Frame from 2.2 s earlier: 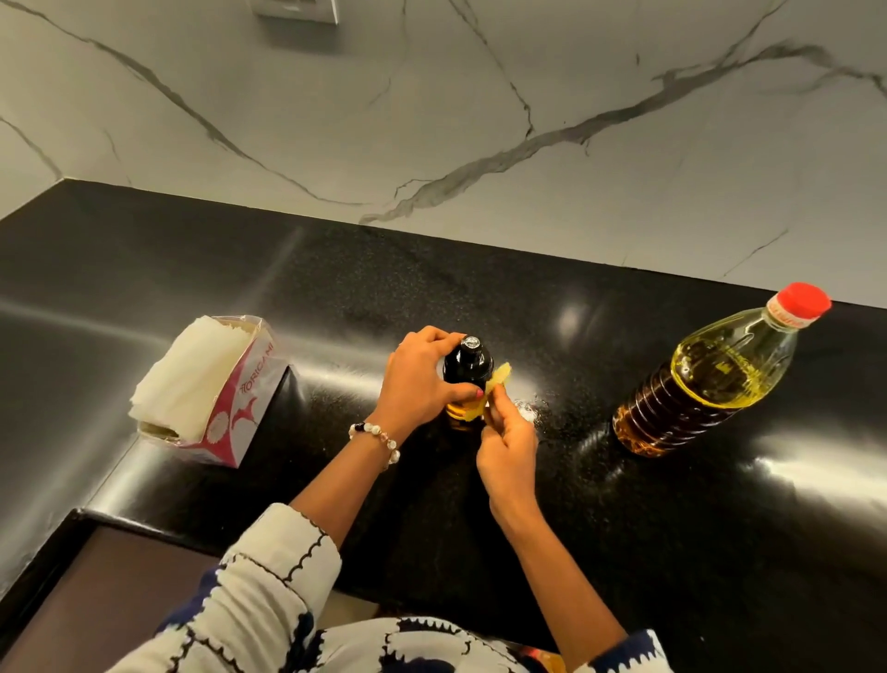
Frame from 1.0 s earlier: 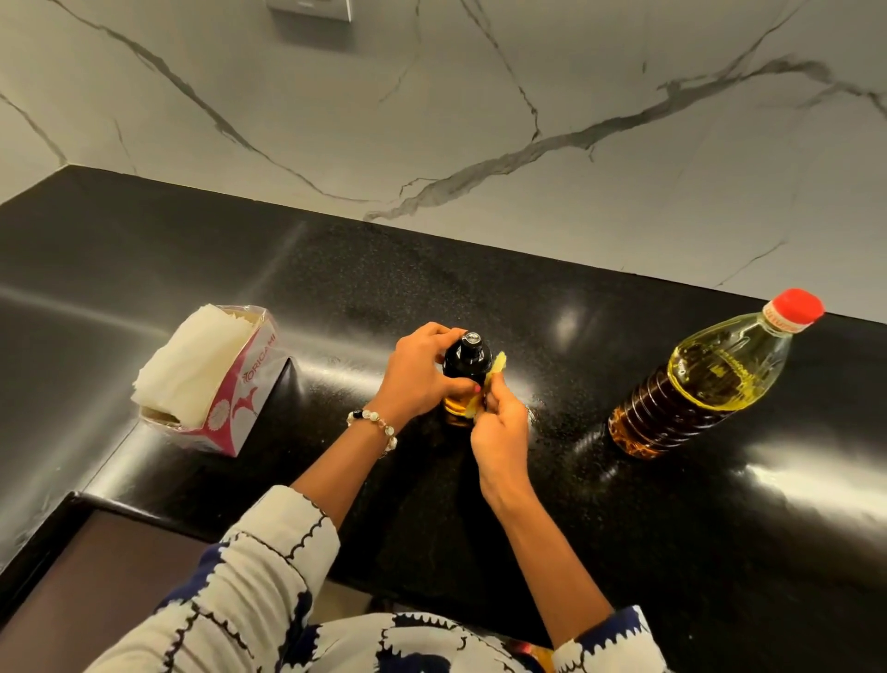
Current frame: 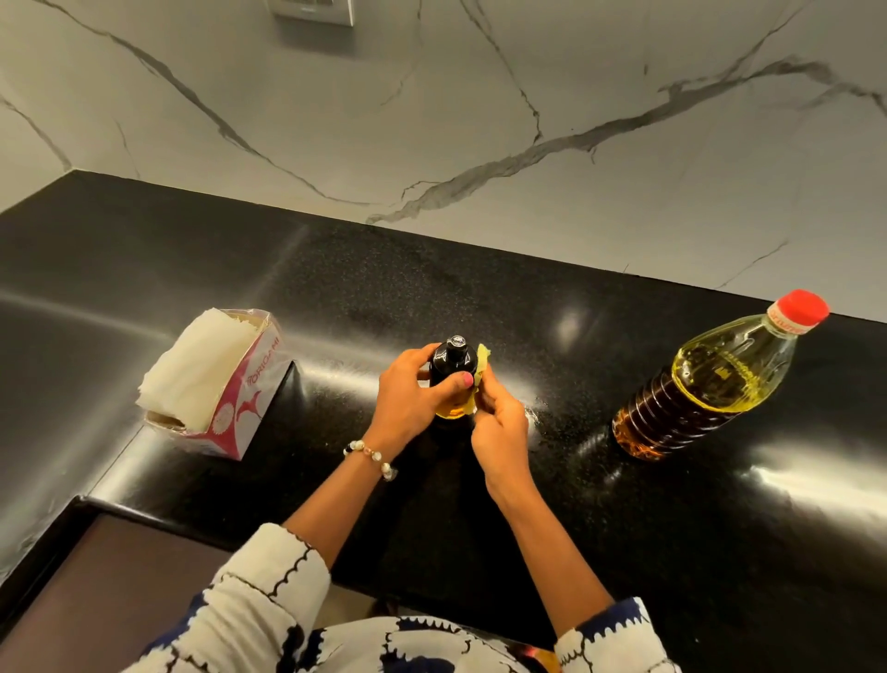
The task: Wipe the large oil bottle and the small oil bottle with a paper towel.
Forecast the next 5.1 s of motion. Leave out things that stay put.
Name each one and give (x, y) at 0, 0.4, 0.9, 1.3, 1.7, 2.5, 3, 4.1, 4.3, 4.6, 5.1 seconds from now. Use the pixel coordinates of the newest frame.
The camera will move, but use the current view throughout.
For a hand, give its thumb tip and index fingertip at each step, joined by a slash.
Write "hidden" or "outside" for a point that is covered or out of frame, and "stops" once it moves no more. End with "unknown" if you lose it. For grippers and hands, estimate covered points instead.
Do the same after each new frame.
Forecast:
oil-stained paper towel: (481, 366) (472, 395) (474, 402) (476, 392) (477, 378) (470, 385) (466, 374) (465, 413) (469, 379) (469, 401) (469, 397)
left hand: (471, 374)/(454, 343) (465, 381)/(454, 345) (455, 386)/(453, 350) (452, 381)/(450, 342) (448, 382)/(445, 334) (434, 386)/(423, 334) (424, 382)/(425, 340) (436, 353)/(423, 345) (436, 346)/(427, 363) (429, 357)/(426, 365) (431, 358)/(424, 364)
right hand: (472, 417)/(474, 357) (465, 436)/(460, 376) (470, 435)/(449, 386) (470, 424)/(447, 377) (476, 419)/(463, 366) (471, 420)/(446, 369) (472, 409)/(450, 358) (471, 437)/(445, 406) (472, 423)/(466, 360) (467, 433)/(441, 380) (461, 412)/(442, 389)

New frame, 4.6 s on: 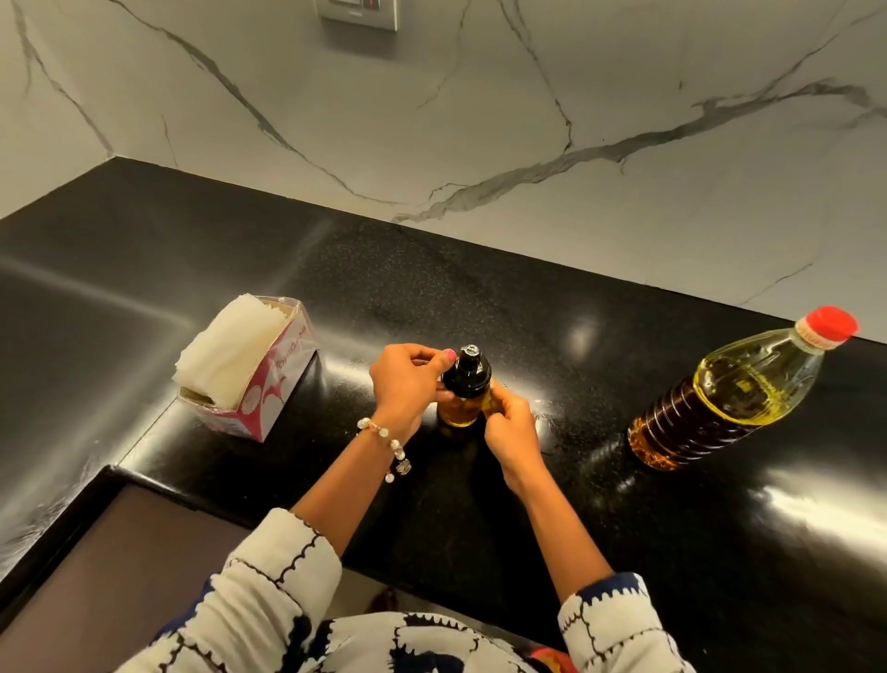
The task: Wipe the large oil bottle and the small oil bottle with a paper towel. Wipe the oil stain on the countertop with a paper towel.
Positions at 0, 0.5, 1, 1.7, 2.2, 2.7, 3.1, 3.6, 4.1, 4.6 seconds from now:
large oil bottle with red cap: (736, 390) (736, 390) (736, 390) (736, 390) (734, 397) (685, 358) (630, 282) (593, 277) (575, 274) (578, 281)
oil-stained paper towel: (488, 400) (489, 396) (507, 424) (571, 464) (718, 525) (703, 492) (677, 450) (629, 443) (557, 432) (524, 421)
left hand: (453, 354)/(449, 361) (455, 355)/(448, 359) (430, 374)/(440, 400) (529, 425)/(548, 435) (756, 446)/(702, 341) (713, 383)/(674, 337) (661, 307)/(621, 264) (622, 302)/(584, 259) (605, 300)/(568, 255) (608, 308)/(571, 262)
right hand: (484, 431)/(461, 378) (479, 409)/(462, 386) (519, 408)/(520, 404) (578, 467)/(570, 449) (737, 497)/(746, 496) (727, 493)/(721, 470) (647, 467)/(672, 436) (616, 471)/(624, 431) (559, 467)/(554, 422) (520, 459)/(522, 415)

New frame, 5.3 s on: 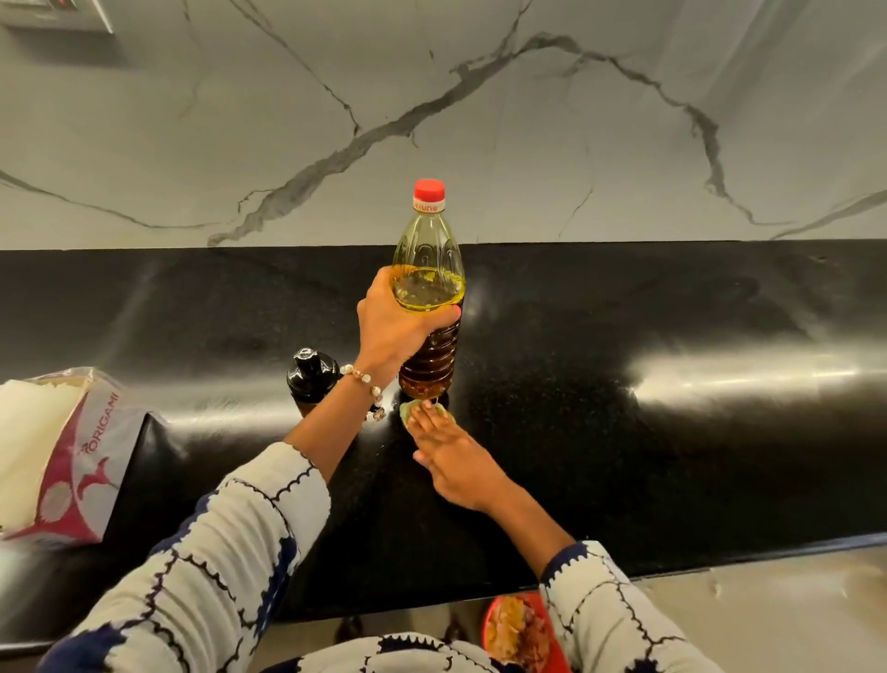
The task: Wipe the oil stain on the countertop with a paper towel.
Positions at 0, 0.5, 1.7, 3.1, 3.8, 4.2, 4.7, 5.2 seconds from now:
small oil bottle with black cap: (316, 386) (316, 386) (317, 392) (201, 392) (167, 405) (154, 413) (159, 413) (140, 414)
large oil bottle with red cap: (428, 293) (469, 299) (475, 309) stops
oil-stained paper towel: (420, 412) (523, 407) (415, 386) (311, 379) (339, 395) (273, 471) (311, 427) hidden
left hand: (459, 308)/(418, 276) (499, 318)/(457, 282) (339, 412)/(296, 406) (256, 382)/(209, 370) (218, 389)/(166, 381) (211, 395)/(153, 389) (214, 398)/(161, 390) (206, 401)/(149, 390)
right hand: (419, 449)/(411, 405) (500, 432)/(520, 395) (412, 419)/(410, 376) (307, 415)/(304, 372) (329, 422)/(329, 386) (284, 467)/(259, 456) (313, 406)/(308, 394) (253, 461)/(252, 414)

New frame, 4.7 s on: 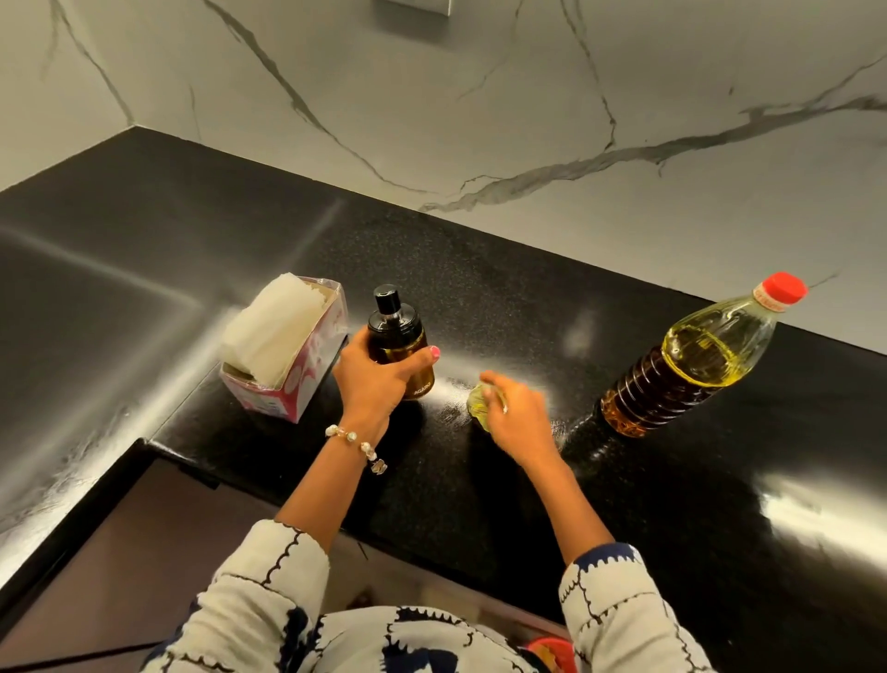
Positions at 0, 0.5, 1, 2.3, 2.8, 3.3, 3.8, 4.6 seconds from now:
small oil bottle with black cap: (401, 344) (391, 340) (389, 344) (455, 360) (420, 363) (420, 348) (481, 366) (514, 400)
oil-stained paper towel: (481, 404) hidden hidden (469, 431) (526, 410) (442, 411) (559, 447) (634, 506)
left hand: (438, 348)/(402, 325) (434, 348)/(397, 322) (431, 352)/(394, 324) (495, 376)/(462, 345) (459, 377)/(425, 345) (458, 361)/(426, 332) (518, 391)/(492, 355) (549, 428)/(514, 365)
right hand: (492, 386)/(487, 374) (420, 411)/(429, 371) (442, 409)/(446, 370) (463, 472)/(469, 423) (501, 429)/(521, 393) (436, 449)/(439, 404) (507, 458)/(537, 447) (583, 502)/(620, 494)

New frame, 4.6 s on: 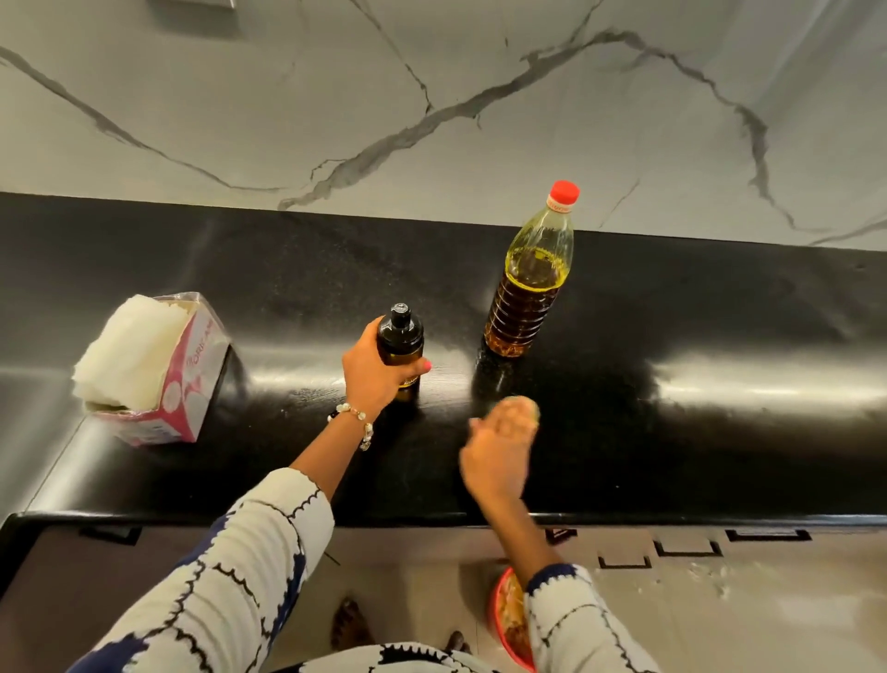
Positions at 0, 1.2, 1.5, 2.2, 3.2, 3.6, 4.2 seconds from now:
oil-stained paper towel: (524, 409) (364, 435) (365, 434) (597, 451) (498, 503) (558, 457) (659, 513)
left hand: (435, 366)/(393, 322) (275, 419)/(275, 409) (296, 415)/(296, 403) (363, 434)/(367, 425) (442, 446)/(445, 435) (557, 491)/(546, 433) (642, 529)/(674, 500)
right hand: (482, 419)/(514, 404) (364, 467)/(357, 420) (332, 475)/(353, 432) (551, 453)/(586, 444) (500, 520)/(483, 503) (568, 451)/(571, 436) (653, 541)/(657, 504)

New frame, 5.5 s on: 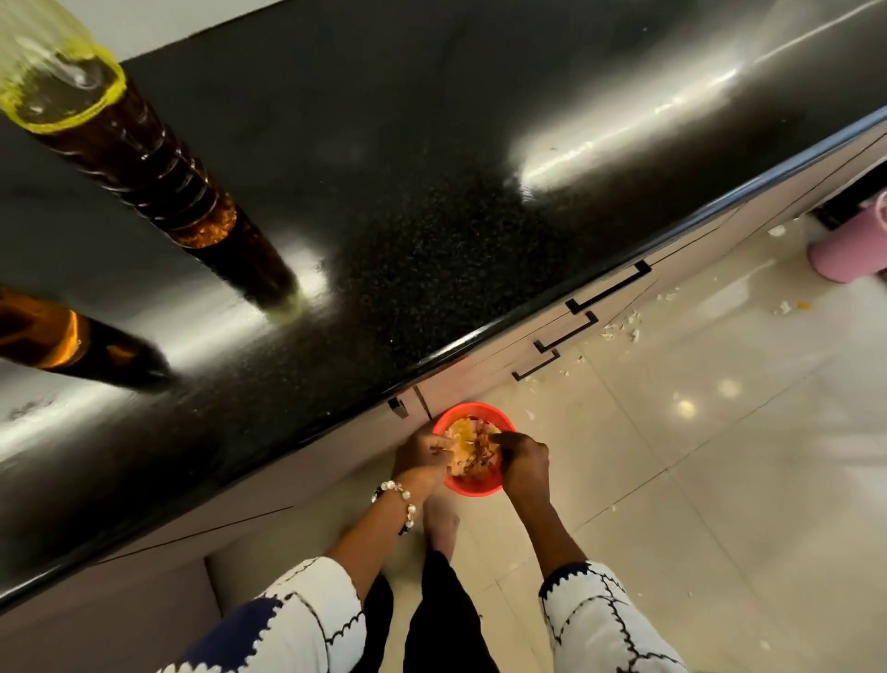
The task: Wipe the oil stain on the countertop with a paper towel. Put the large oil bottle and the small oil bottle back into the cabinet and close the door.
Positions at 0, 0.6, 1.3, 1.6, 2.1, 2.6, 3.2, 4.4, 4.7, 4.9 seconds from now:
small oil bottle with black cap: (21, 327) (21, 327) (21, 327) (21, 327) (21, 327) (21, 327) (21, 327) outside hidden hidden
large oil bottle with red cap: (76, 104) (76, 104) (76, 104) (76, 104) (76, 104) (76, 104) (76, 104) outside hidden hidden
left hand: (452, 454)/(454, 447) (426, 431)/(445, 415) unknown
right hand: (509, 446)/(504, 444) (477, 379)/(467, 377) unknown

